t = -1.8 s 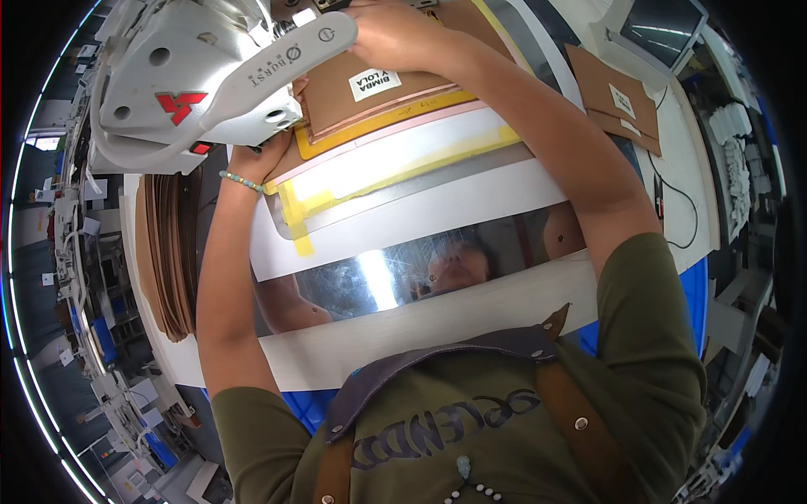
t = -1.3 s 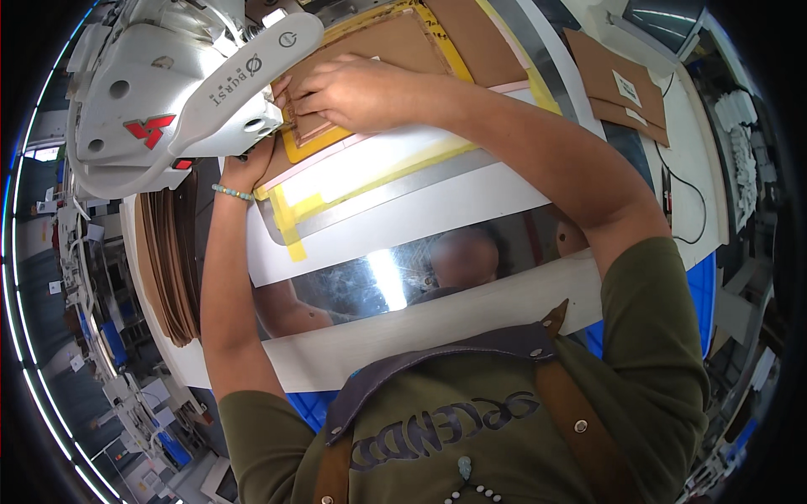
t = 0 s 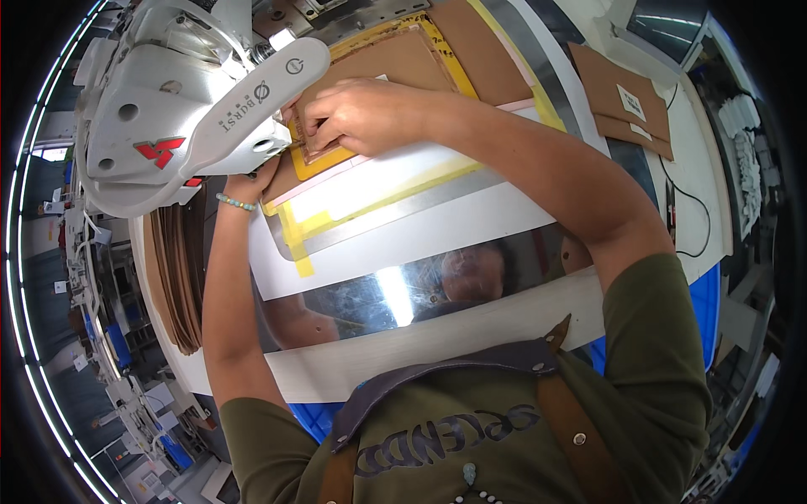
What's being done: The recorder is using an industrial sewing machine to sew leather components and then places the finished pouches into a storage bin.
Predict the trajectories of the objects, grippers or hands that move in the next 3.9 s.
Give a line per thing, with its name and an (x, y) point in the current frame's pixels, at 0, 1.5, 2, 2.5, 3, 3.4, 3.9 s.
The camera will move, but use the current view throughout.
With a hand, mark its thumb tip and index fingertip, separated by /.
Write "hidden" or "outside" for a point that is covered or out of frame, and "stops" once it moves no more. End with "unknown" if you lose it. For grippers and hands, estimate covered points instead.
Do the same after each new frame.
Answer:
left hand: (279, 125)/(284, 103) (289, 123)/(299, 104) (286, 132)/(294, 115) (288, 146)/(282, 123) (283, 129)/(282, 103) (284, 119)/(285, 91) (274, 132)/(279, 107)
right hand: (335, 143)/(316, 156) (336, 142)/(317, 157) (342, 131)/(319, 142) (348, 120)/(322, 138) (353, 127)/(323, 141) (346, 123)/(317, 136) (342, 121)/(325, 132)

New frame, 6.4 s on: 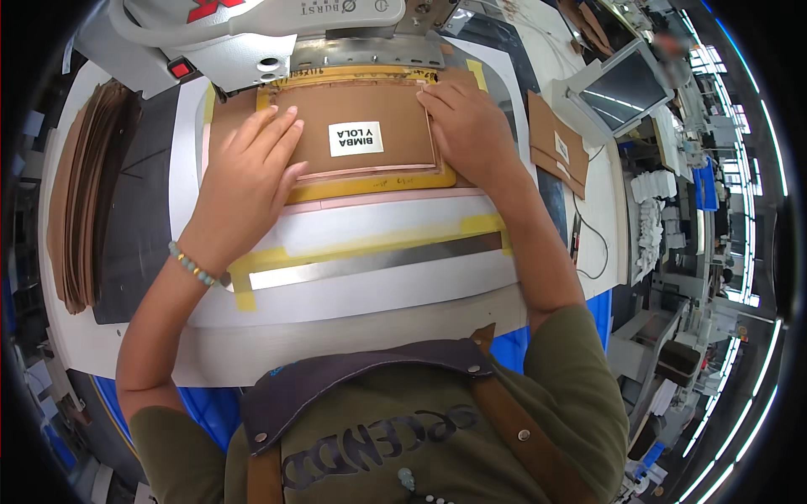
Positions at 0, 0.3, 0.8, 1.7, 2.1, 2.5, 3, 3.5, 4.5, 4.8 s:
brown leather panel with white BIMBA Y LOLA label: (356, 134) (356, 133) (356, 134) (354, 133) (349, 132) (341, 131) (319, 133) (280, 143) (246, 144) (244, 141)
yellow-framed sewing template: (358, 166) (359, 166) (354, 166) (356, 164) (351, 163) (345, 163) (320, 167) (282, 176) (247, 174) (245, 172)
left hand: (289, 164)/(295, 124) (306, 151)/(296, 111) (308, 150)/(290, 113) (310, 141)/(296, 112) (323, 141)/(313, 105) (333, 147)/(343, 107) (345, 149)/(351, 112) (319, 152)/(324, 115) (273, 198)/(294, 163) (270, 198)/(293, 166)
right hand: (435, 120)/(419, 99) (433, 120)/(415, 99) (433, 121)/(418, 101) (435, 124)/(415, 102) (428, 126)/(406, 102) (424, 127)/(400, 102) (406, 128)/(387, 103) (451, 163)/(437, 140) (333, 189)/(307, 173) (327, 190)/(300, 173)

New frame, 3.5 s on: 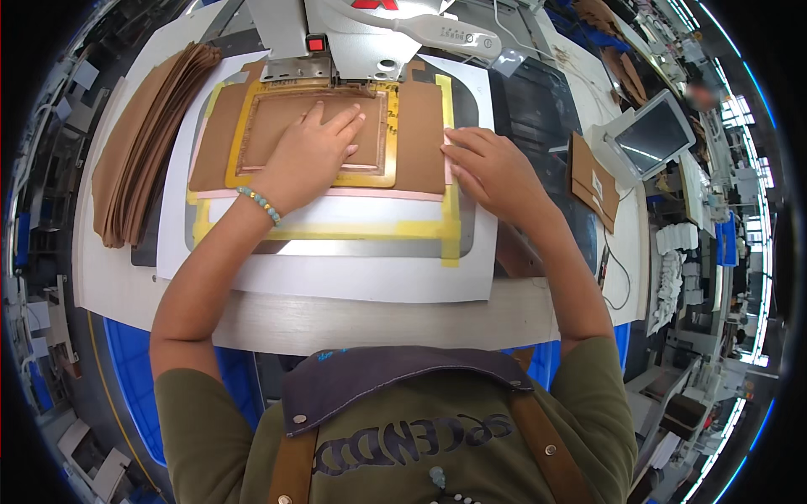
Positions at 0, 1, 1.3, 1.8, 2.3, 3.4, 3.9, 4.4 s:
brown leather panel with white BIMBA Y LOLA label: (315, 134) (288, 130) (286, 127) (286, 122) (289, 101) (292, 86) (303, 85) (378, 86)
yellow-framed sewing template: (313, 161) (282, 154) (280, 152) (280, 145) (285, 120) (291, 104) (301, 103) (376, 104)
left hand: (347, 148)/(356, 118) (302, 180)/(324, 154) (299, 179)/(323, 157) (302, 172)/(323, 146) (307, 141)/(320, 119) (200, 106)/(206, 89) (217, 106)/(221, 85) (279, 98)/(275, 85)
right hand: (458, 170)/(448, 148) (353, 178)/(333, 161) (348, 178)/(327, 160) (330, 209)/(278, 186) (233, 407)/(146, 423) (395, 194)/(372, 175) (411, 95)/(425, 71) (476, 135)/(483, 118)

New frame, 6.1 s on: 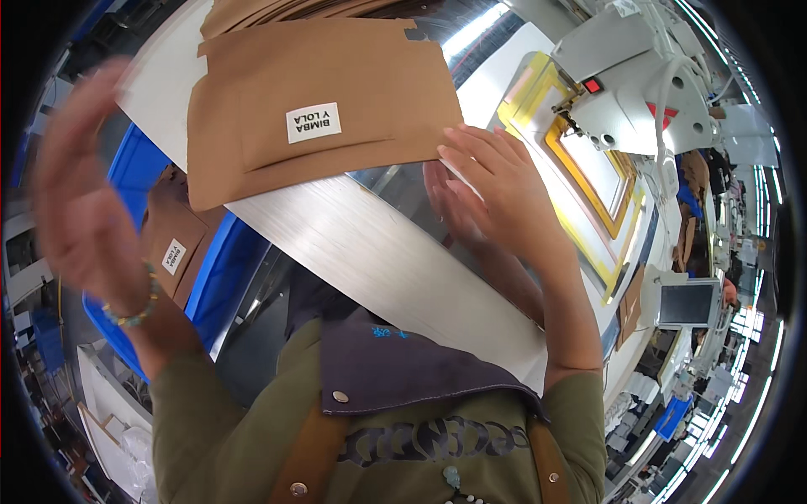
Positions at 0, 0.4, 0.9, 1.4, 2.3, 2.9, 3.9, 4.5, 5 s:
brown leather panel with white BIMBA Y LOLA label: (318, 111) (306, 108) (307, 109) (302, 120) (273, 177) (261, 178) (179, 257) (179, 257) hidden
small white paper strip: hidden hidden hidden (497, 203) (510, 210) (591, 457) hidden hidden hidden
left hand: (172, 170)/(181, 101) (367, 219)/(375, 164) (386, 182)/(377, 129) (344, 171)/(361, 129) (217, 128)/(221, 120) (202, 128)/(208, 111) (172, 238)/(165, 227) (146, 141)/(140, 120) (532, 181)/(543, 159)
right hand: (459, 185)/(450, 156) (442, 164)/(432, 143) (450, 168)/(440, 147) (504, 202)/(495, 187) (505, 204)/(493, 191) (599, 475)/(581, 487) outside (610, 501)/(589, 503) (553, 240)/(562, 213)

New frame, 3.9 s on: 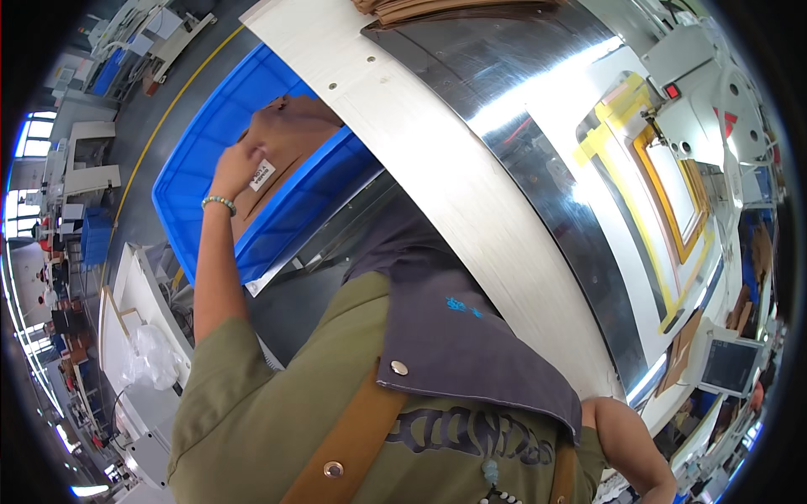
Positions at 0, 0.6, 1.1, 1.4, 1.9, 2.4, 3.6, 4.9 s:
left hand: (266, 157)/(261, 147) (272, 59)/(270, 41) (618, 183)/(629, 165) (610, 172)/(608, 160) (613, 163)/(612, 158) (595, 160)/(612, 138) stops
right hand: outside outside (628, 247)/(640, 224) (637, 240)/(643, 221) (644, 192)/(643, 186) (661, 184)/(657, 176) (675, 229)/(673, 226) (694, 227)/(687, 223)

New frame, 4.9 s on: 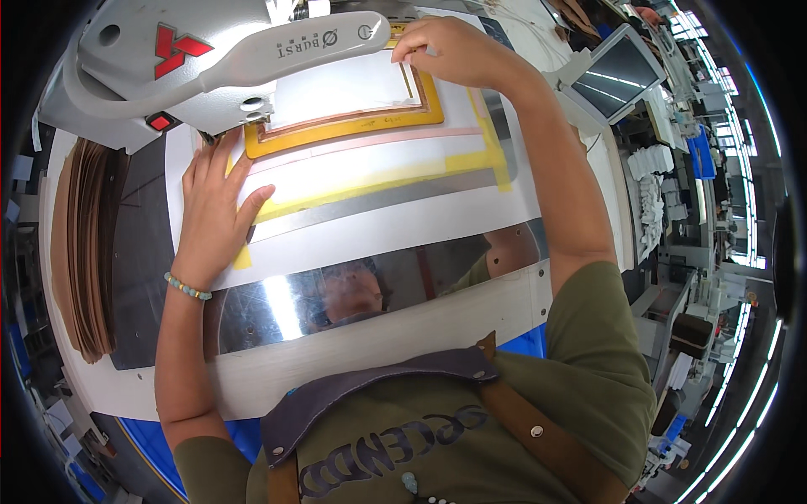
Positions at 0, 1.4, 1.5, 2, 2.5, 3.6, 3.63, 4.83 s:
plain brown leather panel: (64, 246) (64, 246) (64, 246) (68, 237) (69, 220) (69, 202) (63, 203) (139, 217)
left hand: (262, 187)/(246, 147) (206, 183)/(194, 148) (131, 180)/(120, 158) (71, 219)/(73, 216) (69, 208)/(73, 206) (50, 182)/(52, 187) (42, 185)/(44, 189) (179, 247)/(175, 215)
right hand: (409, 62)/(401, 65) (417, 108)/(387, 94) (450, 110)/(420, 89) (462, 107)/(440, 94) (453, 113)/(439, 102) (447, 116)/(433, 104) (447, 115)/(433, 104) (260, 185)/(239, 176)

